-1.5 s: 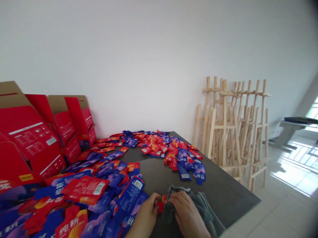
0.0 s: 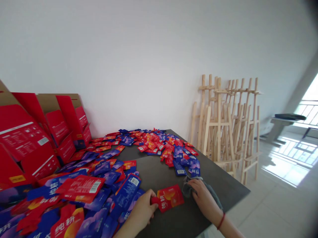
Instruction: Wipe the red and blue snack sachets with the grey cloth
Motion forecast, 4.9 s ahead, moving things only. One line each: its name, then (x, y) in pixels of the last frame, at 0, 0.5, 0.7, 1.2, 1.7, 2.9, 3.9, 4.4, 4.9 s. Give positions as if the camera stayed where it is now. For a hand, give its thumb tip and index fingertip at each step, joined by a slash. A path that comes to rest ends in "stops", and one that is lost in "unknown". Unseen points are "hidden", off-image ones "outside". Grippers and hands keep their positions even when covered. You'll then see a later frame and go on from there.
grey cloth: (201, 192) (193, 203) (194, 201) (193, 204) (199, 194) (199, 194) (195, 199) (202, 194) (194, 200)
red snack sachet: (169, 198) (159, 203) (160, 208) (158, 207) (169, 204) (120, 193) stops
red snack sachet: hidden hidden hidden hidden (169, 161) (173, 167) (167, 198) (171, 196) (161, 197)
left hand: (154, 205)/(156, 202) (152, 211)/(159, 215) (153, 211)/(157, 217) (151, 214)/(155, 218) (151, 207)/(157, 209) (161, 172)/(163, 170) (161, 211)/(160, 197) (161, 208)/(161, 203) (162, 206)/(162, 203)
right hand: (194, 192)/(184, 187) (172, 205)/(162, 202) (171, 202)/(164, 205) (169, 210)/(161, 209) (189, 200)/(178, 192) (190, 200)/(178, 189) (177, 200)/(165, 195) (194, 195)/(182, 187) (170, 196)/(163, 197)

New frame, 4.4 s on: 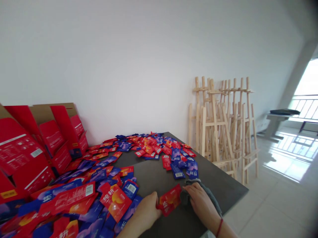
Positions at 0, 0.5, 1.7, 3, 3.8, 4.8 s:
grey cloth: (201, 196) (192, 202) (203, 191) (198, 202) (202, 197) (203, 197)
red snack sachet: (170, 200) (159, 201) (169, 193) (168, 205) (113, 192) (113, 192)
red snack sachet: (166, 162) (166, 162) (166, 162) (166, 162) (166, 162) (162, 183)
left hand: (160, 213)/(159, 208) (161, 211)/(161, 207) (156, 202)/(160, 199) (157, 206)/(159, 213) (103, 177)/(106, 173) (156, 198)/(163, 185)
right hand: (192, 198)/(181, 190) (169, 200)/(161, 201) (194, 188)/(185, 183) (184, 211)/(171, 204) (189, 201)/(178, 193) (191, 202)/(179, 193)

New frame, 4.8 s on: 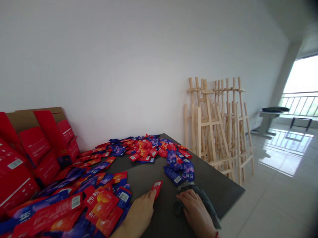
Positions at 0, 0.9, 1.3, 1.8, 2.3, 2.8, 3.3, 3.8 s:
grey cloth: (199, 202) (195, 207) (186, 212) (195, 204) (192, 209) (188, 212) (191, 208) (186, 213)
red snack sachet: (156, 190) (160, 216) (150, 215) (160, 214) (154, 213) (151, 215) (155, 212) (153, 212)
left hand: (150, 206)/(157, 191) (150, 228)/(154, 211) (149, 226)/(152, 212) (147, 222)/(152, 209) stops
right hand: (187, 208)/(175, 199) (184, 213)/(171, 203) (160, 222)/(150, 217) (182, 209)/(170, 201) (167, 213)/(157, 207) (163, 225)/(153, 216) (172, 213)/(161, 205) outside/(151, 233)

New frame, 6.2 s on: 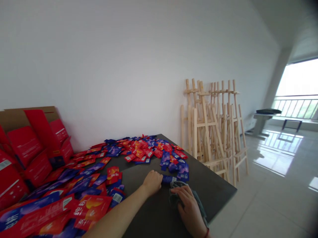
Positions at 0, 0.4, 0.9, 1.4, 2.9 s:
grey cloth: (189, 200) (183, 195) (187, 208) (182, 213) (181, 191)
blue snack sachet: (169, 180) (152, 204) (156, 231) (148, 220) (157, 218)
left hand: (162, 184)/(162, 182) (151, 203)/(150, 214) (150, 226)/(148, 234) (143, 220)/(147, 223) (136, 215)/(146, 214)
right hand: (182, 205)/(170, 193) (183, 200)/(174, 188) (168, 215)/(155, 212) (160, 226)/(148, 222) (181, 194)/(170, 184)

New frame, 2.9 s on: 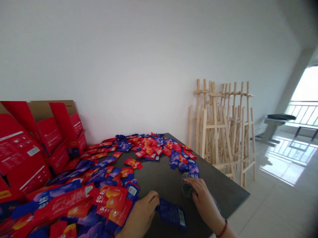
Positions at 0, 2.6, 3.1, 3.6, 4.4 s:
grey cloth: (194, 189) (200, 197) (199, 196) (198, 194) (204, 201)
red snack sachet: (133, 163) (137, 165) (124, 173) (128, 173) (128, 173)
red snack sachet: hidden hidden hidden (150, 154) (171, 187)
left hand: (151, 208)/(160, 208) (141, 165)/(137, 164) (133, 173)/(128, 171) (154, 159)/(150, 156) (160, 182)/(166, 175)
right hand: (194, 193)/(183, 182) (191, 207)/(177, 196) (188, 205)/(177, 196) (189, 204)/(178, 197) (193, 203)/(181, 190)

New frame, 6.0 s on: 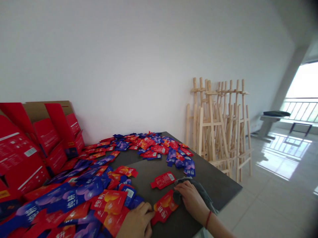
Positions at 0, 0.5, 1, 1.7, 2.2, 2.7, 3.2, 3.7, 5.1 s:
grey cloth: (195, 193) (188, 203) (197, 192) (193, 201) (197, 188) (192, 203) (195, 202) (194, 197) (197, 195)
red snack sachet: (165, 206) (167, 204) (168, 203) (162, 205) (167, 202) (157, 208) (159, 209) (163, 208) (98, 181)
left hand: (147, 223)/(157, 220) (148, 226)/(155, 215) (152, 217)/(156, 217) (153, 217)/(158, 215) (153, 204)/(155, 201) (154, 213)/(155, 200) (150, 215)/(155, 208) (151, 214)/(155, 205) (108, 198)/(112, 193)
right hand: (184, 196)/(173, 190) (164, 212)/(154, 213) (187, 196)/(177, 188) (178, 210)/(165, 204) (195, 189)/(188, 181) (172, 213)/(158, 206) (178, 208)/(164, 197) (182, 202)/(171, 193) (185, 198)/(174, 188)

